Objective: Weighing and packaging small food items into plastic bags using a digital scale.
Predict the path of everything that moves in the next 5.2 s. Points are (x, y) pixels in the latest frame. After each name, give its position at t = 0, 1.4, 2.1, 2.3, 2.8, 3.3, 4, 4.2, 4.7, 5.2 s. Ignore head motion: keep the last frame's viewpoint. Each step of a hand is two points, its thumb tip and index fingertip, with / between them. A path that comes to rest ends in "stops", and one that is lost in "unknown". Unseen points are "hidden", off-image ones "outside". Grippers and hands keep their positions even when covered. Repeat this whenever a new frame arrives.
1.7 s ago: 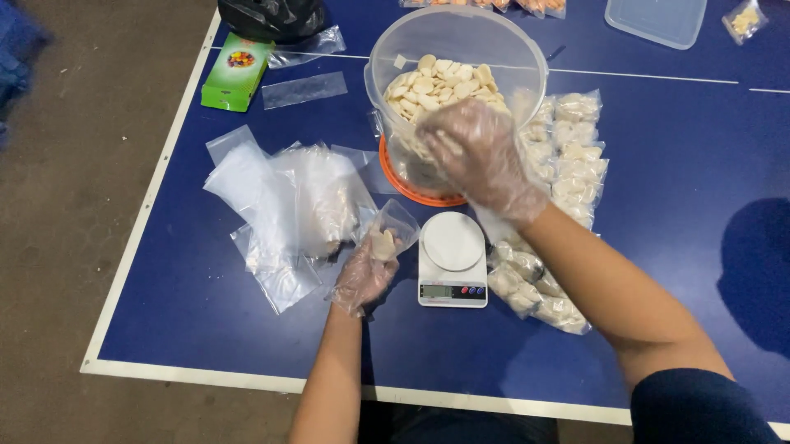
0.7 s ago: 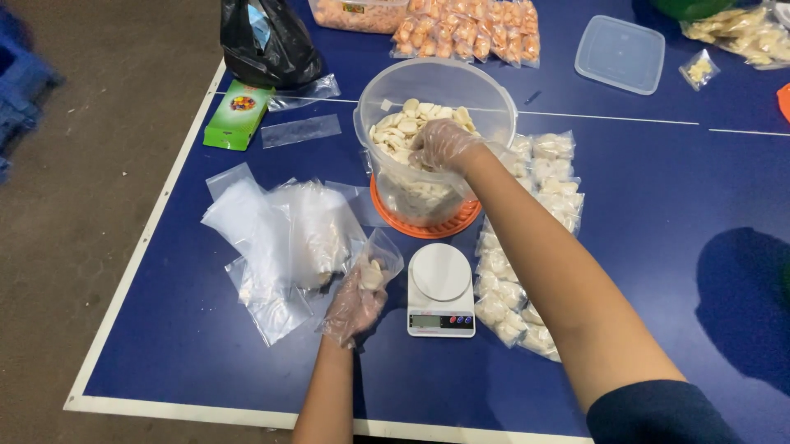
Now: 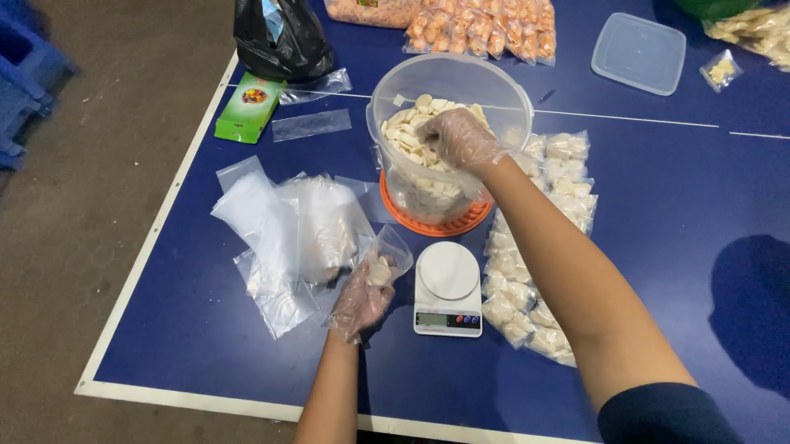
pale round cracker: hidden hidden hidden hidden hidden hidden (422, 87) (420, 95) (419, 240) (413, 268)
right hand: (426, 153)/(423, 148) (409, 233)/(407, 223) (436, 134)/(465, 169) (434, 155)/(453, 143) (445, 108)/(451, 112) (438, 120)/(428, 112) (431, 90)/(419, 89) (423, 98)/(418, 100) (421, 242)/(426, 241) (417, 262)/(410, 256)

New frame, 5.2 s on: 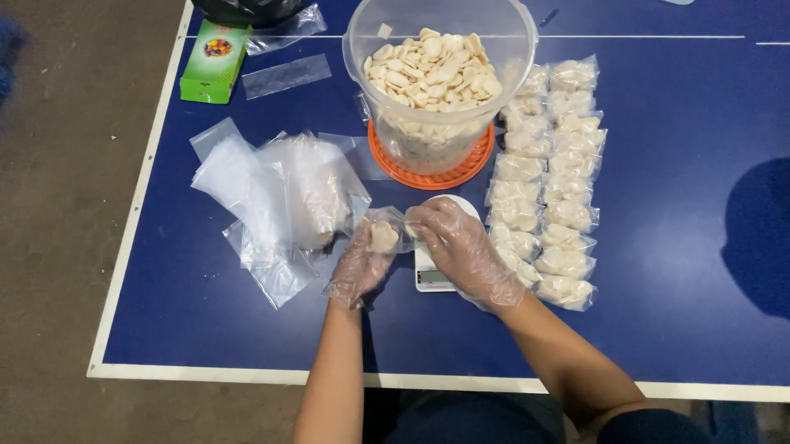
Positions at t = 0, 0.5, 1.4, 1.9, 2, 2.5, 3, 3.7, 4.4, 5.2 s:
small clear plastic bag of crackers: (385, 234) (381, 232) (382, 228) (383, 229) (383, 228) (383, 228) (382, 228) (382, 226) (381, 228) (410, 226)
pale round cracker: hidden hidden hidden hidden hidden hidden hidden (433, 80) (405, 181) hidden
right hand: (415, 223)/(407, 217) (397, 236)/(395, 231) (466, 97)/(438, 76) (450, 100)/(433, 95) (435, 102)/(427, 85) (421, 89)/(415, 77) (415, 73)/(406, 43) (428, 88)/(424, 74) (400, 187)/(405, 170) (415, 212)/(423, 203)

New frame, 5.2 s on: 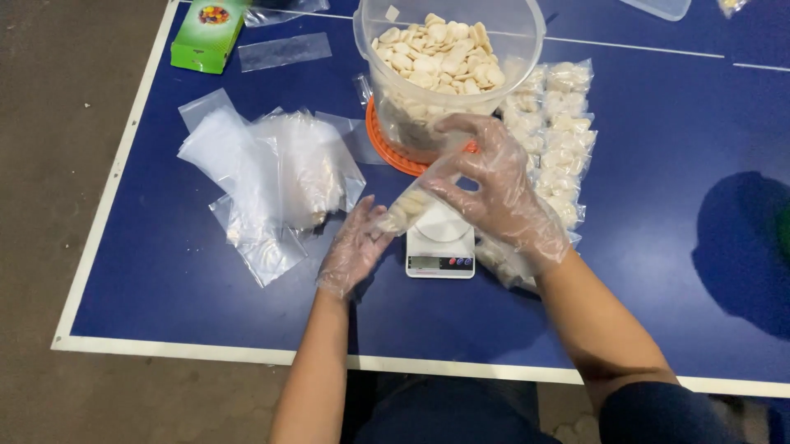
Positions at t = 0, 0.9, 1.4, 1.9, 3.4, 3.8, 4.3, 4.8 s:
small clear plastic bag of crackers: (410, 206) (442, 201) (445, 212) (435, 191) (452, 244) (448, 242) (445, 231) (461, 242)
left hand: (362, 210)/(371, 197) (452, 223)/(437, 201) (445, 203)/(449, 184) (371, 193)/(385, 159) (461, 194)/(459, 194) (466, 209)/(462, 196) (433, 232)/(399, 164) (458, 235)/(450, 215)
right hand: (422, 186)/(430, 178) (457, 230)/(466, 172) (444, 217)/(453, 201) (428, 228)/(442, 179) (436, 252)/(438, 228) (429, 265)/(425, 231) (440, 239)/(436, 225) (486, 195)/(482, 191)

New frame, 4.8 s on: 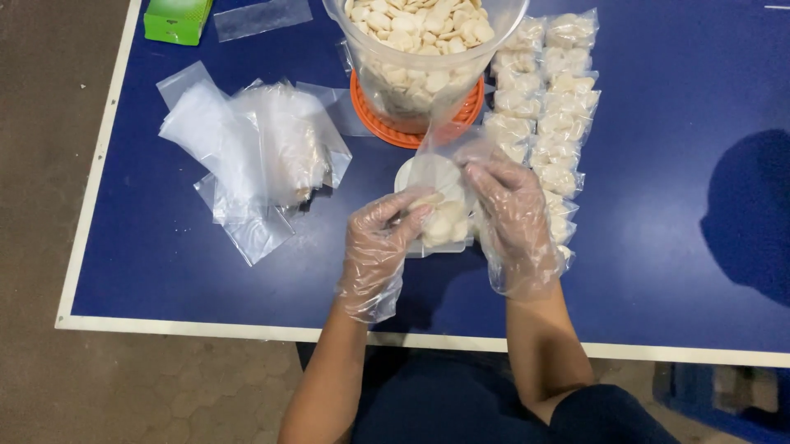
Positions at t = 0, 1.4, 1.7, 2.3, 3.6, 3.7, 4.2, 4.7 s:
small clear plastic bag of crackers: (439, 217) (444, 228) (438, 222) (433, 187) stops
left hand: (436, 210)/(428, 189) (432, 209)/(436, 206) (422, 210)/(434, 204) (428, 189)/(417, 176) (364, 204)/(360, 214) (363, 202)/(359, 212) (365, 183)/(360, 204) (363, 149)/(358, 173)
right hand: (463, 167)/(460, 162) (450, 215)/(447, 211) (452, 244)/(440, 211) (440, 187)/(442, 165) (442, 268)/(443, 235) (447, 262)/(442, 235) (610, 190)/(608, 224) (581, 187)/(588, 174)

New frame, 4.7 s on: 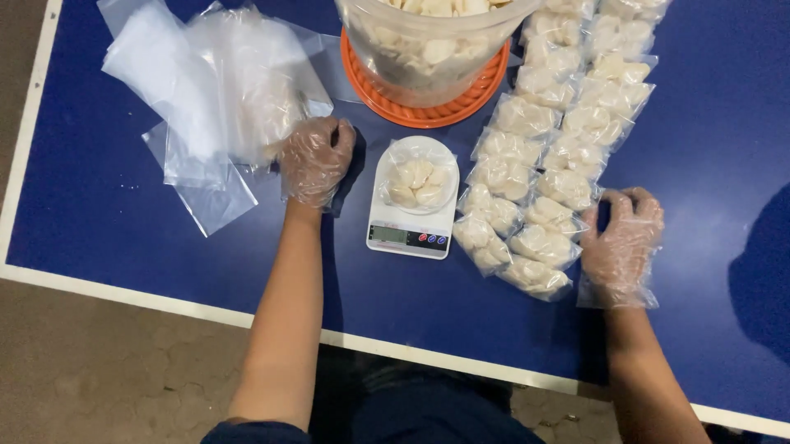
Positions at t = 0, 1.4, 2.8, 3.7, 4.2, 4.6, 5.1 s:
small clear plastic bag of crackers: (417, 180) (420, 161) (316, 145) (368, 130) (352, 132) stops
left hand: (341, 120)/(332, 149) (402, 180)/(392, 178) (302, 154)/(308, 148) (335, 101)/(368, 99) (357, 127)/(358, 114) (357, 118)/(357, 106) (352, 121)/(353, 114)
right hand: (595, 206)/(607, 192) (609, 199)/(609, 201) (615, 189)/(617, 197) (625, 183)/(617, 205) (619, 185)/(618, 194) (618, 185)/(619, 196) (620, 189)/(627, 183)

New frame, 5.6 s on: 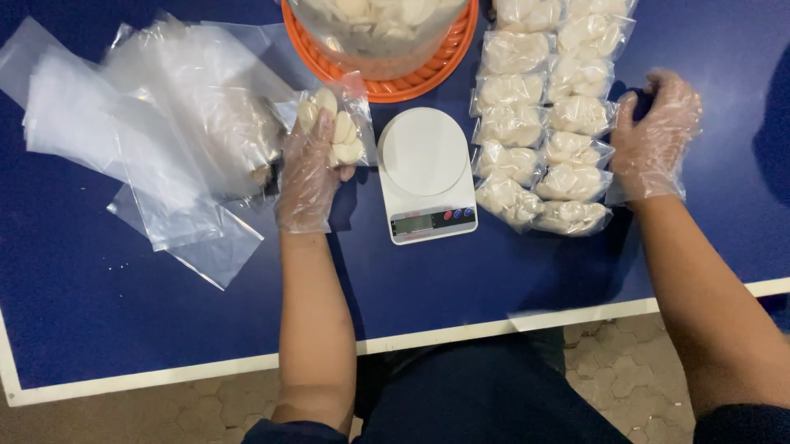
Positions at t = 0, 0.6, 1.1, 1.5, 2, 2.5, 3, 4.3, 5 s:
small clear plastic bag of crackers: (332, 127) (334, 125) (335, 136) (380, 151) (393, 142) (393, 142) (390, 149) (418, 164) (431, 134)
left hand: (330, 112)/(335, 108) (315, 104)/(331, 105) (324, 111)/(333, 112) (366, 135)/(365, 139) (352, 125)/(349, 93) (382, 132)/(365, 105) (383, 141)/(367, 133) (384, 139)/(374, 113) (431, 145)/(400, 138)
right hand: (636, 95)/(645, 81) (635, 93)/(649, 71) (634, 91)/(655, 72) (632, 93)/(638, 86) (636, 92)/(655, 71) (636, 92)/(656, 69) (637, 95)/(655, 71) (637, 94)/(640, 82) (639, 91)/(643, 80)

